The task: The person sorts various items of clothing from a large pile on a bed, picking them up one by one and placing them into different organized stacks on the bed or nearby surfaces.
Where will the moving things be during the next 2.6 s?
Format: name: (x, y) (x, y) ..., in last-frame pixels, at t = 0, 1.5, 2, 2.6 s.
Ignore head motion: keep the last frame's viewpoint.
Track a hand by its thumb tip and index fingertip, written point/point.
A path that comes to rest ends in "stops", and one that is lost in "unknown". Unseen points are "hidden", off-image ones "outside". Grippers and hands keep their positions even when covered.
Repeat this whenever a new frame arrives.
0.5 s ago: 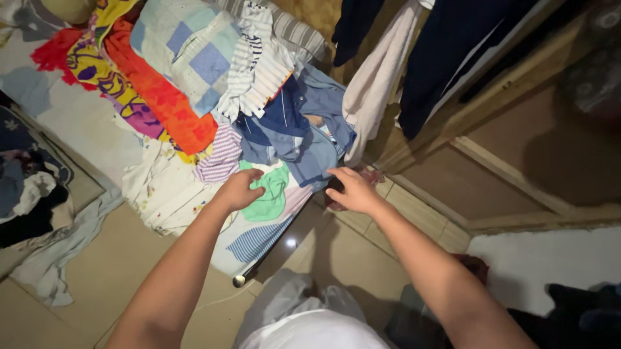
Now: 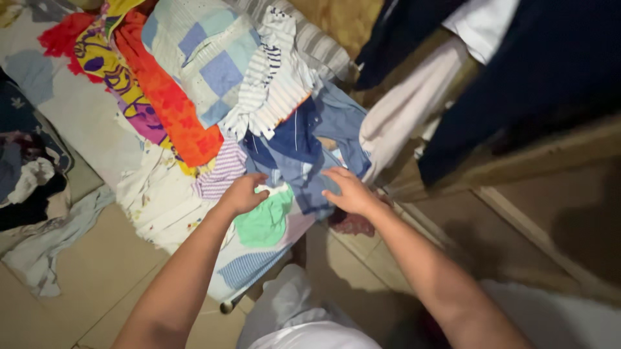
white striped garment with orange trim: (273, 80) (303, 93) (314, 125) (317, 107)
left hand: (265, 193)/(264, 177) (304, 117)/(290, 99) (315, 112)/(310, 112) (305, 110)/(292, 102)
right hand: (325, 192)/(323, 171) (330, 89)/(328, 85) (331, 84)/(329, 81) (313, 108)/(304, 104)

